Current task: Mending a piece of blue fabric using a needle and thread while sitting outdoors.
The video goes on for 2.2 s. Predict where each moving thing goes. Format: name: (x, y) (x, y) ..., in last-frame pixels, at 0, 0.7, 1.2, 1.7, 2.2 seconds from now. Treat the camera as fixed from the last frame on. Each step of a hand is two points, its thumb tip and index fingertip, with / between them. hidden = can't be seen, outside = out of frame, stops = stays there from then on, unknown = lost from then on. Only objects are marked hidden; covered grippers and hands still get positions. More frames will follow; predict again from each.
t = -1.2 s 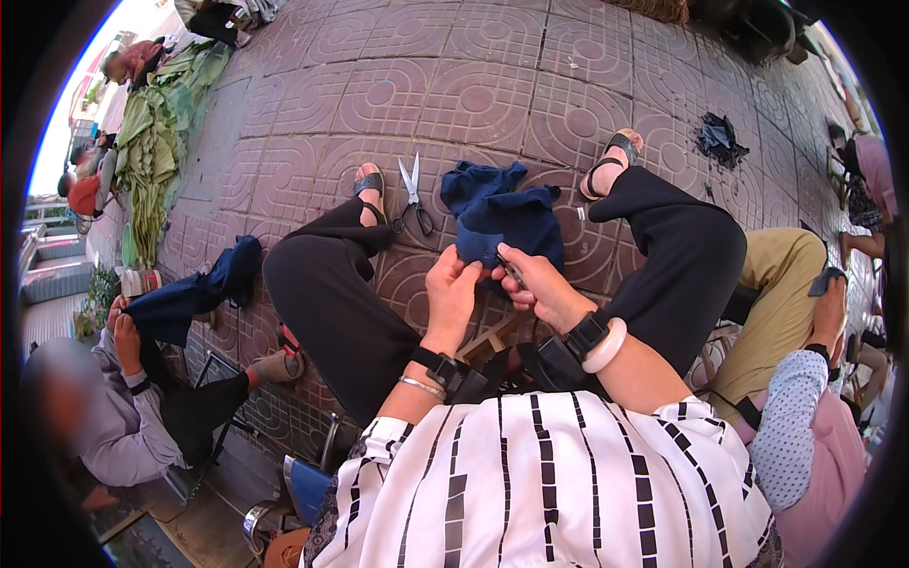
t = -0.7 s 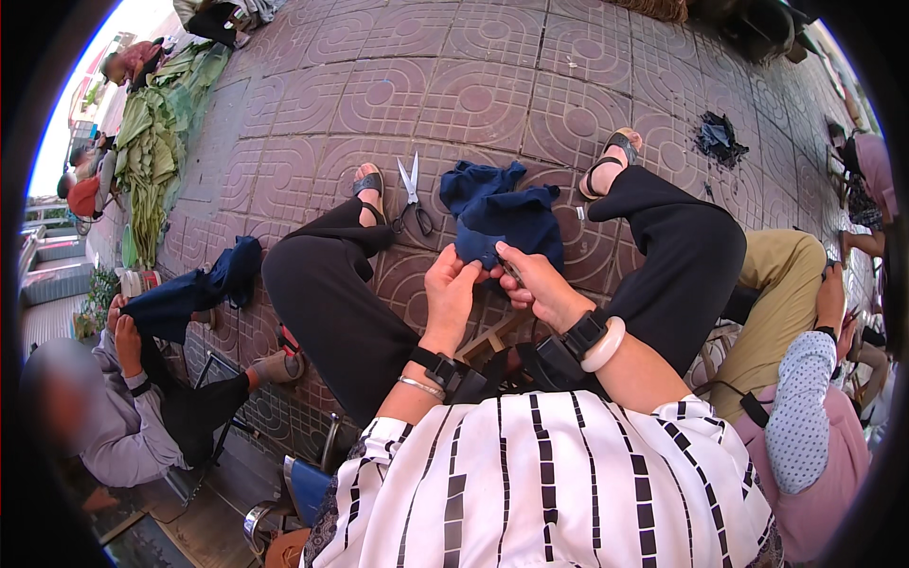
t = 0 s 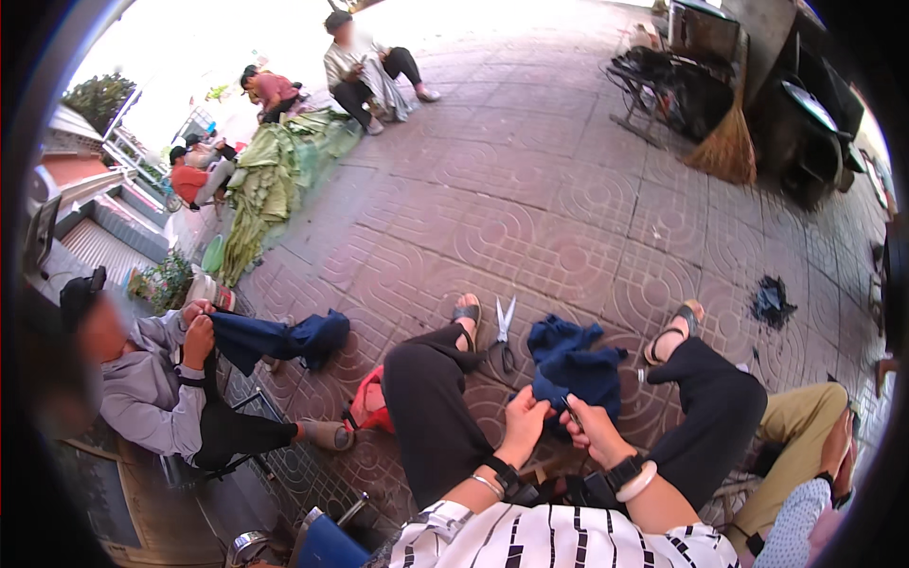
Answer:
dark blue fabric garment: (572, 369) (570, 372) (567, 371) (545, 363) (554, 361)
small dark thread snips: (574, 417) (583, 391) (594, 376) (589, 364) (594, 380)
left hand: (547, 401)/(550, 388) (552, 393)/(555, 380) (553, 386)/(557, 371) (558, 379)/(567, 358) (540, 387)/(544, 369)
right hand: (573, 396)/(567, 420) (571, 398)/(572, 400) (580, 389)/(582, 383) (574, 377)/(574, 367) (573, 388)/(573, 391)

